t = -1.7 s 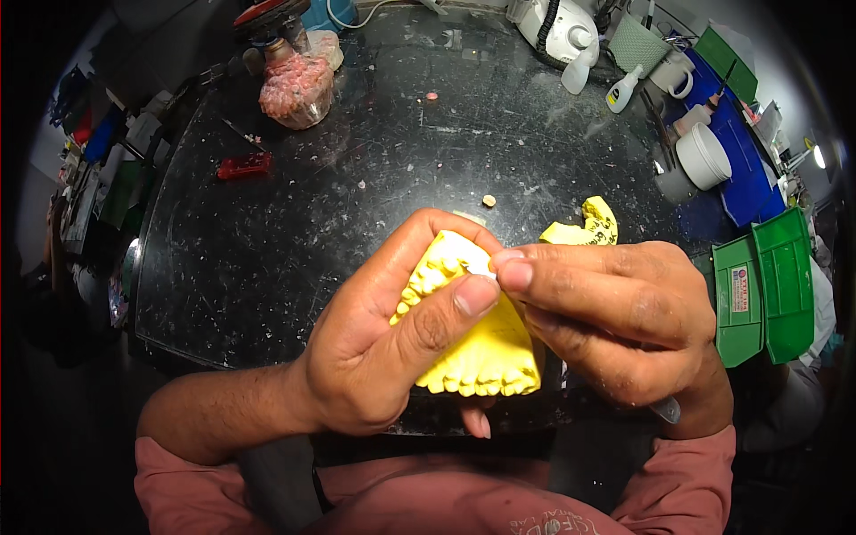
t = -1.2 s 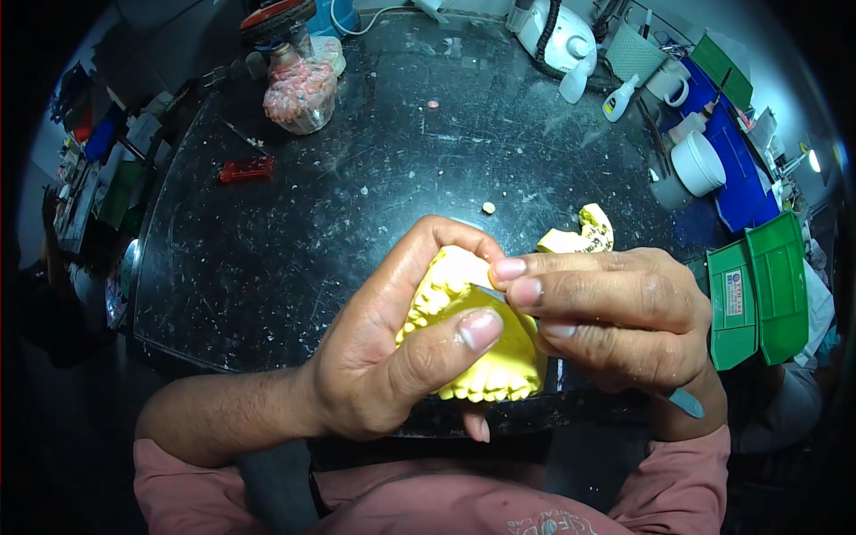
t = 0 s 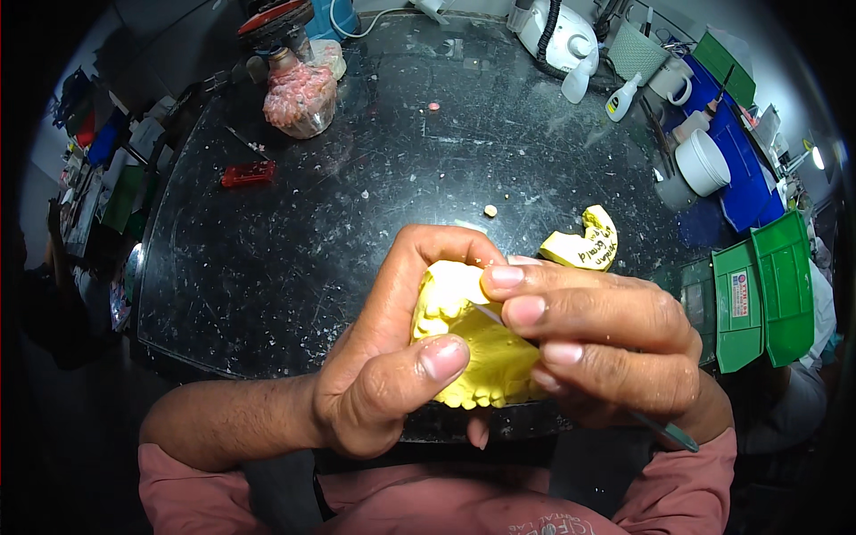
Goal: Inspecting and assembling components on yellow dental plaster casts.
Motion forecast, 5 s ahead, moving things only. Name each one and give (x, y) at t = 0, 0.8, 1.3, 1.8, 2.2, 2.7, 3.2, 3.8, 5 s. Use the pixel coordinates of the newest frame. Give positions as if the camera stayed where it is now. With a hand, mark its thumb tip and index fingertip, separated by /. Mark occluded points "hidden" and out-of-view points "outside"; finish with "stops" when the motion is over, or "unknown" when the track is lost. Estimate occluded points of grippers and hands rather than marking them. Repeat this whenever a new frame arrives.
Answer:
yellow upper dental cast: (475, 334) (452, 342) (459, 331) (453, 335) (455, 329) (458, 309) (465, 283) (463, 290) (386, 160)
yellow horseshoe-shaped lower dental cast: (587, 246) (587, 246) (587, 246) (587, 246) (587, 246) (587, 246) (587, 246) (587, 246) (559, 229)
metal scalpel: (586, 379) (566, 398) (569, 392) (559, 391) (551, 394) (548, 381) (585, 347) (573, 345) (567, 154)
left hand: (481, 352)/(481, 253) (463, 334)/(474, 266) (477, 358)/(475, 258) (460, 337)/(478, 259) (455, 300)/(475, 255) (458, 276)/(473, 234) (508, 317)/(503, 214) (470, 269)/(492, 220) (332, 126)/(429, 154)
right hand: (518, 371)/(559, 350) (508, 376)/(509, 362) (504, 385)/(528, 365) (496, 375)/(511, 359) (503, 361)/(496, 347) (499, 334)/(500, 297) (534, 348)/(560, 322) (530, 296)/(533, 287) (566, 282)/(547, 193)

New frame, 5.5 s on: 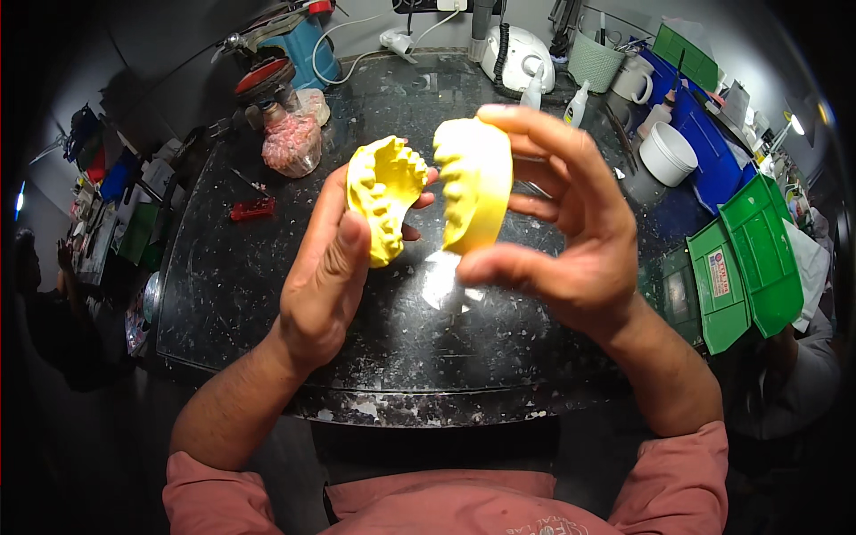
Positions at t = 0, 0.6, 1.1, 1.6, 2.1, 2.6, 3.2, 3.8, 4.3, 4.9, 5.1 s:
yellow upper dental cast: (385, 194) (387, 228) (401, 229) (401, 195) (425, 225) (423, 234) (427, 236) (417, 247) (410, 265) (417, 251) (415, 253)
yellow horseshoe-shaped lower dental cast: (473, 183) (447, 232) (448, 229) (426, 231) (439, 283) (437, 291) (440, 294) (441, 307) (419, 333) (428, 311) (438, 304)
left hand: (338, 202)/(394, 155) (383, 273)/(390, 152) (399, 271)/(414, 189) (430, 278)/(399, 191) (417, 343)/(378, 185) (428, 353)/(380, 181) (426, 343)/(384, 180) (437, 329)/(384, 195) (441, 343)/(378, 208) (443, 361)/(383, 196) (432, 331)/(377, 191)
right hand: (461, 284)/(490, 120) (449, 336)/(471, 159) (454, 330)/(461, 154) (445, 309)/(448, 150) (467, 338)/(458, 184) (458, 328)/(456, 193) (455, 327)/(457, 197) (447, 331)/(456, 207) (447, 334)/(446, 204) (447, 333)/(450, 187) (457, 323)/(449, 199)

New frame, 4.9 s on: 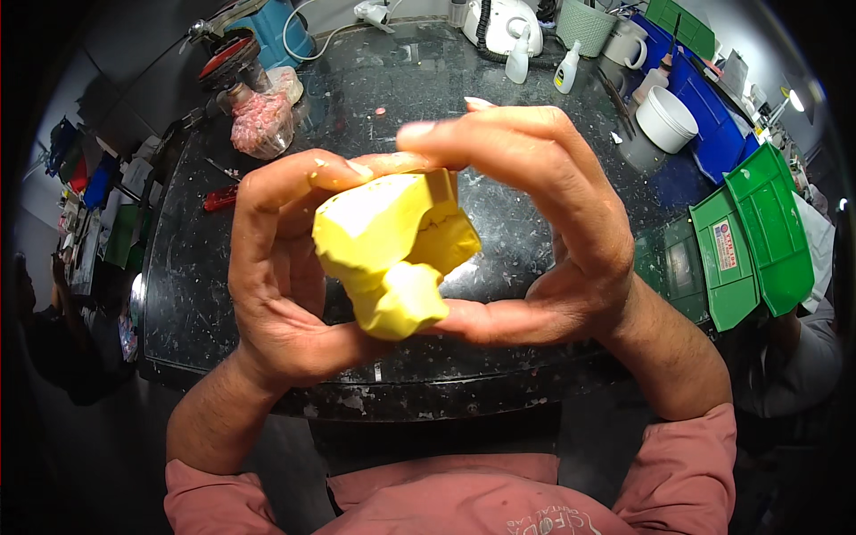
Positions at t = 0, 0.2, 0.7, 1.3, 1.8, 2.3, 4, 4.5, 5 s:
yellow upper dental cast: (388, 227) (392, 229) (405, 192) (406, 200) (412, 201) (365, 145) (360, 156) (363, 159) (367, 163)
yellow horseshoe-shaped lower dental cast: (401, 300) (412, 290) (409, 258) (406, 273) (407, 281) (375, 204) (377, 221) stops
small ivory artificial tooth: hidden hidden hidden hidden hidden (434, 197) (411, 187) (408, 196) (406, 198)
left hand: (429, 353)/(345, 166) (416, 317)/(341, 162) (418, 318)/(361, 148) (415, 338)/(363, 160) (404, 313)/(365, 152) (358, 233)/(342, 108) (372, 230)/(340, 123) (376, 235)/(344, 125) (381, 237)/(351, 129)
right hand: (430, 321)/(422, 148) (442, 308)/(422, 164) (442, 314)/(419, 144) (445, 327)/(420, 152) (466, 318)/(435, 129) (476, 177)/(469, 155) (446, 202)/(429, 174) (446, 200)/(437, 176) (438, 199)/(440, 182)

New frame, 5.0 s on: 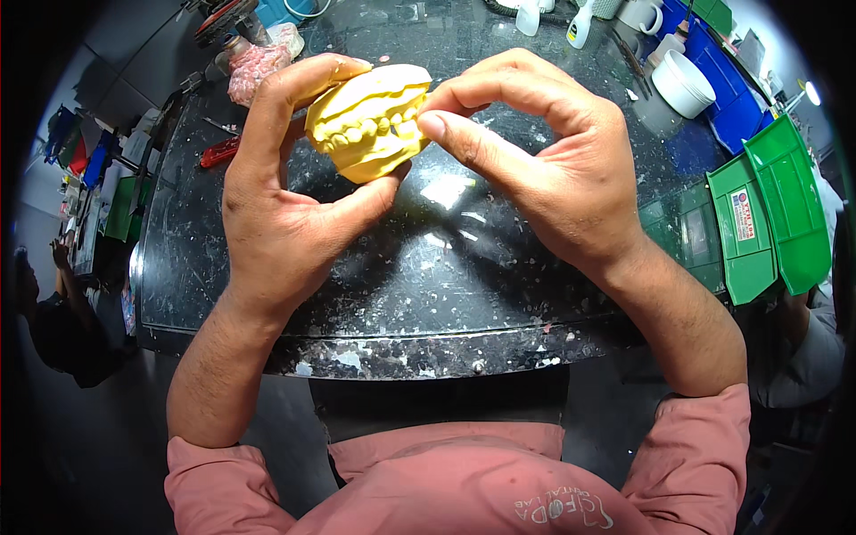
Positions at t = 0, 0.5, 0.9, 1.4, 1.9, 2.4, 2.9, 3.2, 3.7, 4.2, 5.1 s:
yellow upper dental cast: (366, 102) (374, 107) (386, 109) (392, 110) (406, 116) (300, 154) (307, 167) stops
yellow horseshoe-shaped lower dental cast: (377, 152) (390, 158) (394, 163) (397, 168) (404, 160) (406, 173) (406, 173) (406, 173) (406, 173) (406, 173) (405, 185)
small ivory artificial tooth: (407, 128) (405, 137) (412, 145) (426, 148) hidden hidden hidden hidden hidden hidden hidden
left hand: (380, 178)/(348, 62) (384, 180)/(353, 58) (383, 186)/(379, 67) (397, 194)/(384, 73) (373, 108)/(390, 87) (288, 160)/(290, 137) (267, 359)/(237, 337) (335, 408)/(341, 402) (446, 110)/(451, 57) (387, 116)/(358, 20) (386, 246)/(407, 140)
right hand: (442, 132)/(444, 115) (430, 131)/(453, 82) (439, 133)/(454, 99) (438, 143)/(459, 99) (443, 137)/(439, 113) (575, 35)/(574, 36) (559, 41)/(555, 36) (518, 44)/(520, 42) (472, 66)/(448, 75) (419, 130)/(390, 85) (450, 223)/(422, 201)

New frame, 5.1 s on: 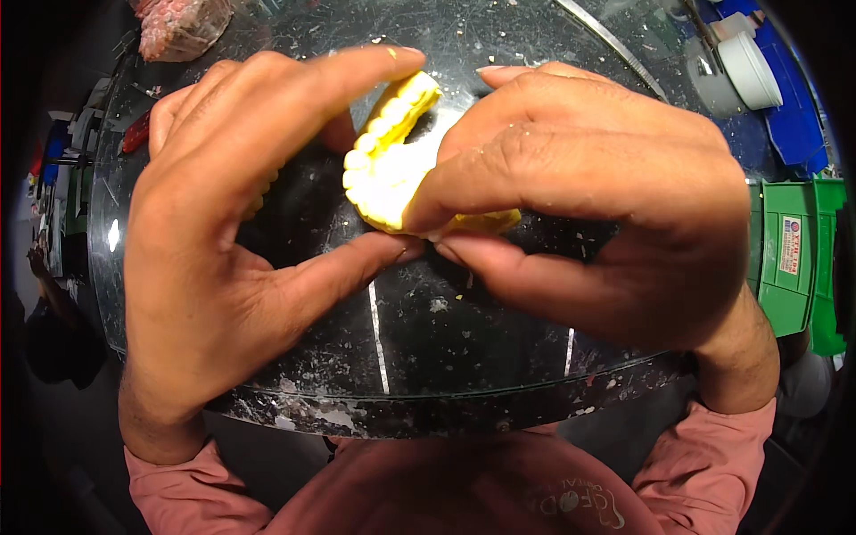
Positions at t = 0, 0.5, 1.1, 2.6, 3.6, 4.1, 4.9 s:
yellow upper dental cast: (261, 194) (261, 194) (261, 194) (261, 194) (202, 53) (245, 62) (222, 85)
yellow horseshoe-shaped lower dental cast: (399, 174) (394, 184) (384, 184) (386, 166) (402, 162) (402, 162) (414, 160)
small ivory artificial tooth: hidden (440, 220) hidden (426, 201) (526, 57) (499, 61) (491, 83)
left hand: (368, 257)/(402, 86) (369, 244)/(379, 67) (382, 252)/(378, 48) (372, 226)/(363, 49) (128, 77)/outside (181, 37)/(278, 18) (384, 223)/(404, 41)
right hand: (475, 239)/(431, 212) (469, 222)/(441, 187) (444, 232)/(438, 210) (461, 189)/(426, 141) (546, 63)/(530, 64) (519, 93)/(508, 41) (497, 122)/(490, 44)

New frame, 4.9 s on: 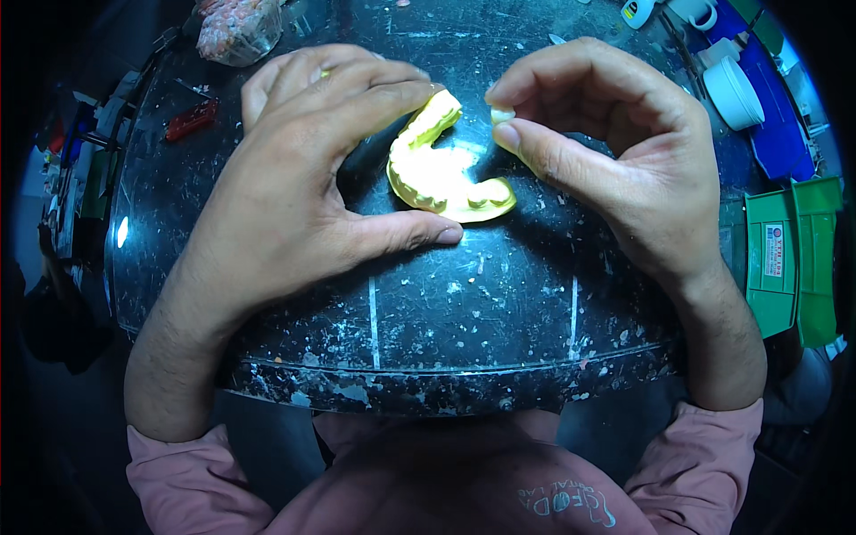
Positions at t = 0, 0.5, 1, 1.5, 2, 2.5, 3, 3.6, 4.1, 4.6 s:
yellow horseshoe-shaped lower dental cast: (439, 174) (388, 134) (411, 157) (400, 165) (397, 160) (393, 158) (418, 160) (468, 178) (459, 183) (456, 150)
small ivory artificial tooth: (502, 116) (481, 161) (456, 215) (454, 219) (440, 209) (444, 208) (440, 187) (444, 184) (424, 180) hidden
left hand: (408, 227)/(436, 79) (407, 211)/outside (418, 264)/(398, 5) (407, 246)/(369, 13) (416, 260)/(384, 48) (402, 258)/(385, 35) (392, 203)/(418, 139) (391, 199)/(425, 163) (387, 195)/(414, 152) (380, 169)/(396, 123)
right hand: (505, 144)/(502, 88) (540, 207)/(521, 174) (474, 233)/(448, 182) (477, 241)/(462, 181) (470, 236)/(465, 166) (486, 220)/(465, 172) (471, 197)/(461, 169) (471, 250)/(464, 148) (492, 200)/(507, 91) (485, 179)/(526, 81)

